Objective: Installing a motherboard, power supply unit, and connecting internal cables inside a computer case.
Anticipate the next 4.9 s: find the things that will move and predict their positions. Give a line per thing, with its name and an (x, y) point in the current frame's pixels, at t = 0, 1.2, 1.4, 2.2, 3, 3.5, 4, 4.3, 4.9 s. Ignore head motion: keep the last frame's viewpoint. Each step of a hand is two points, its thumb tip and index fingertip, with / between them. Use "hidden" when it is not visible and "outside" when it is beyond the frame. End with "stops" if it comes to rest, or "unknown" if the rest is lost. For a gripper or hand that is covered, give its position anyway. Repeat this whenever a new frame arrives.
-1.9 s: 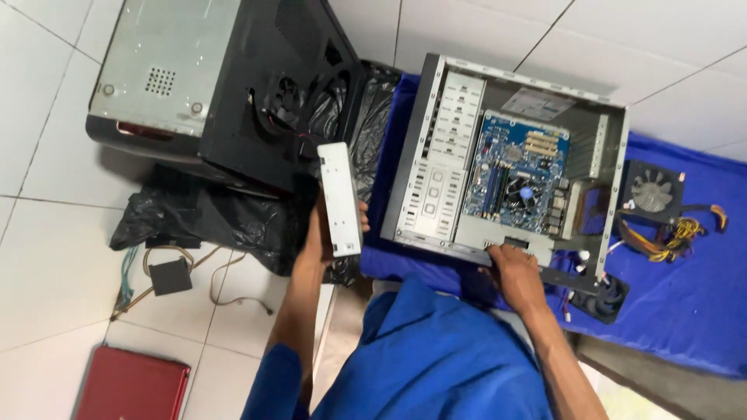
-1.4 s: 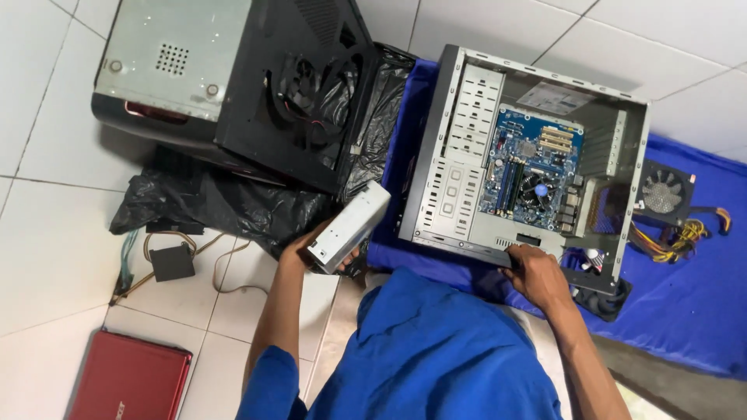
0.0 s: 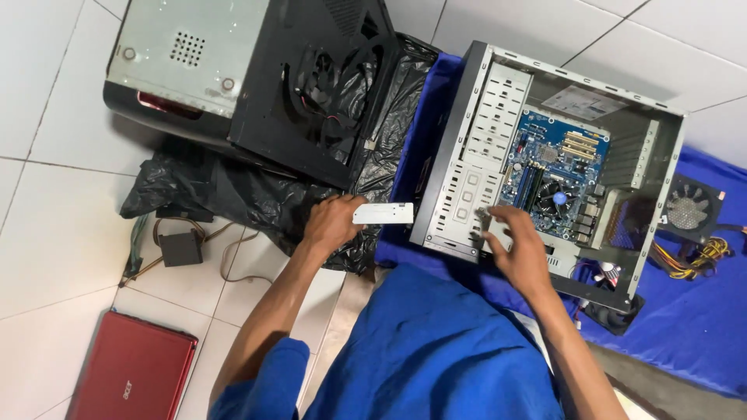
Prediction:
silver optical drive: (376, 213) (389, 217) (396, 212) (398, 214) (404, 217) (402, 219) (407, 222) hidden hidden
left hand: (361, 226)/(365, 207) (387, 231)/(391, 210) (390, 219)/(398, 201) (379, 220)/(391, 204) (394, 226)/(400, 203) (393, 228)/(397, 205) (397, 234)/(408, 211) (410, 234)/(423, 199) (404, 250)/(420, 209)
right hand: (483, 233)/(489, 212) (532, 253)/(529, 255) (526, 252)/(524, 252) (520, 245)/(518, 253) (526, 252)/(532, 263) (522, 249)/(525, 257) (501, 244)/(499, 239) (482, 249)/(479, 237) (495, 248)/(493, 241)

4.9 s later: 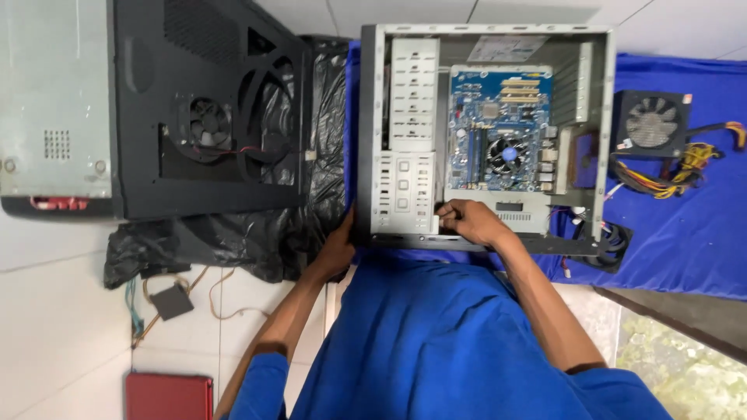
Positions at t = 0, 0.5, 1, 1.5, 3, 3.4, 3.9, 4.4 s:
black power supply unit: (650, 124) (650, 124) (650, 124) (650, 124) (733, 156) (665, 136) (653, 206) (549, 216)
yellow and black power cable bundle: (686, 167) (686, 167) (686, 167) (686, 167) outside outside outside (686, 164)
left hand: (349, 252)/(355, 207) (344, 246)/(348, 202) (365, 241)/(345, 223) (392, 253)/(345, 219) outside outside (727, 320)/outside (711, 249)/(640, 209)
right hand: (440, 224)/(441, 217) (465, 213)/(453, 203) (643, 247)/(636, 236) (625, 184)/(638, 167) outside outside outside (685, 227)/(691, 256)

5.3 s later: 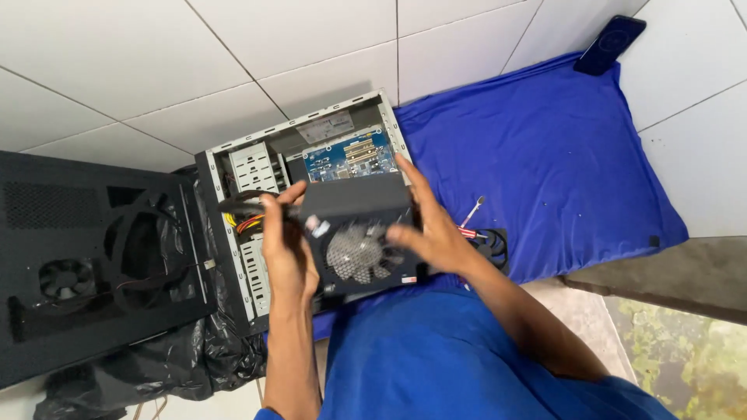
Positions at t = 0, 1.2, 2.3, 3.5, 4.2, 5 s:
black power supply unit: (361, 236) (393, 225) (380, 252) (406, 256) stops
yellow and black power cable bundle: (247, 213) (275, 245) (289, 259) (361, 245) (351, 231) (343, 252)
left hand: (263, 201)/(301, 190) (247, 238)/(277, 224) (239, 232)/(243, 224) (380, 269)/(362, 254) (358, 255)/(351, 231) (356, 276)/(343, 239)
right hand: (382, 233)/(396, 156) (414, 255)/(410, 194) (403, 271)/(379, 227) (422, 245)/(416, 239) (458, 222)/(449, 214) (351, 219)/(343, 200)

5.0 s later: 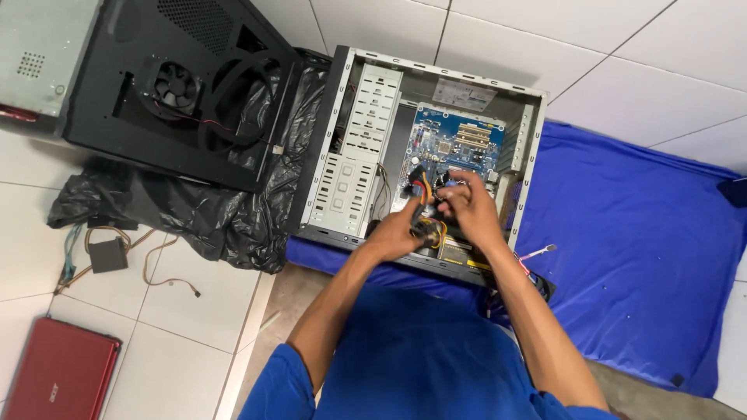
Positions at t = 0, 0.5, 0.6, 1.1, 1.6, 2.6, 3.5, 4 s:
yellow and black power cable bundle: (425, 219) (426, 222) (429, 225) (408, 218) (419, 222) (383, 230) (403, 226) (405, 223)
thin front-panel connector wires: (383, 190) (383, 190) (383, 190) (378, 180) (379, 162) (382, 186) (386, 175) (386, 176)
left hand: (424, 247)/(431, 207) (441, 215)/(429, 210) (448, 223)/(440, 220) (436, 239)/(421, 230) (431, 241)/(416, 231) (430, 244)/(416, 239) (441, 237)/(414, 230) (440, 245)/(418, 221)
right hand: (451, 195)/(452, 174) (426, 184)/(423, 182) (430, 193)/(434, 190) (390, 189)/(395, 191) (385, 169)/(383, 175) (375, 216)/(375, 215) (367, 213)/(367, 211) (373, 212)/(370, 211)

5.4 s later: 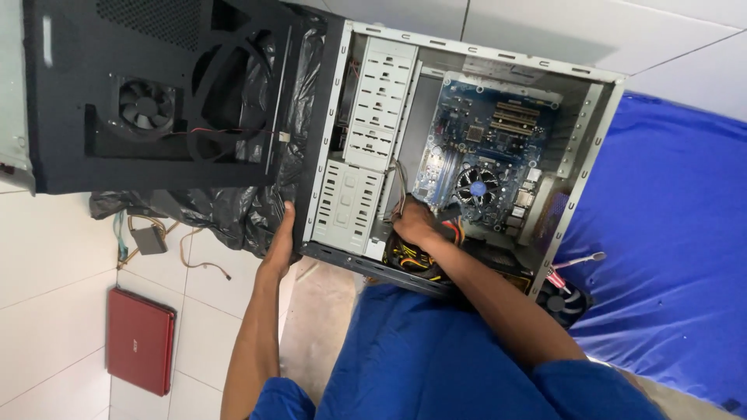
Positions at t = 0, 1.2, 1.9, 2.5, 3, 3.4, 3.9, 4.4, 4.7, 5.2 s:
silver optical drive: (376, 247) (279, 213) (277, 214) (278, 215) (278, 215) (278, 215) (280, 214) hidden hidden hidden
yellow and black power cable bundle: (414, 255) (414, 255) (414, 255) (414, 255) (414, 255) (414, 255) (414, 255) (416, 256) (421, 238) (417, 240)
thin front-panel connector wires: (398, 189) (399, 190) (409, 185) (398, 187) (405, 175) (402, 179) (411, 169) (411, 179) stops
left hand: (290, 190)/(296, 206) (268, 195)/(268, 196) (272, 196)/(271, 195) (272, 197)/(272, 197) (273, 199)/(273, 199) (273, 197)/(272, 198) (274, 198)/(275, 197) (293, 202)/(296, 202) (292, 200)/(297, 201) (294, 206)/(298, 222)
right hand: (392, 218)/(404, 216) (385, 214)/(395, 212) (395, 203)/(394, 205) (372, 224)/(377, 218) (386, 195)/(382, 201) (381, 227)/(383, 224) (399, 205)/(400, 204) (422, 249)/(425, 249) (450, 225)/(458, 225) (441, 235)/(448, 234)

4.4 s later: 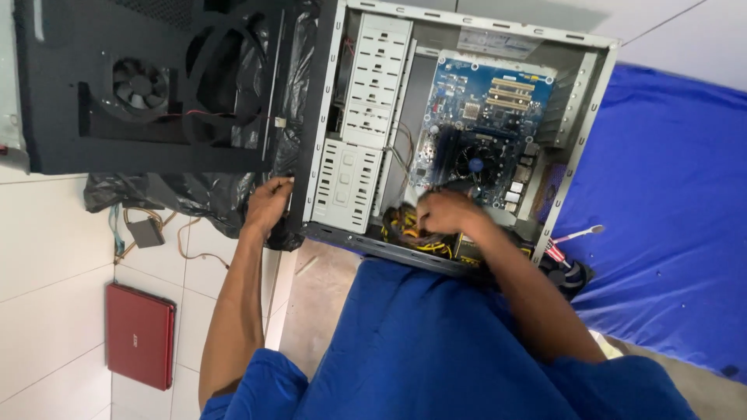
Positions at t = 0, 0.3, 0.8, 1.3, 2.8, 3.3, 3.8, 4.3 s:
yellow and black power cable bundle: (416, 231) (419, 214) (415, 217) (421, 218) (403, 227) stops
thin front-panel connector wires: (402, 154) (402, 154) (402, 154) (402, 154) (405, 176) (432, 203) (450, 212) (430, 212)
left hand: (291, 182)/(293, 184) (290, 181)/(295, 183) (292, 186)/(296, 204) (287, 176)/(285, 184) (357, 213)/(352, 193) (432, 193)/(443, 178) (443, 190)/(455, 182) (434, 192)/(442, 189)
right hand: (421, 226)/(423, 227) (448, 202)/(456, 202) (439, 214)/(446, 214) (437, 207)/(439, 196) (422, 151)/(412, 157) (442, 205)/(434, 211) (462, 204)/(465, 183) (450, 194)/(457, 167)

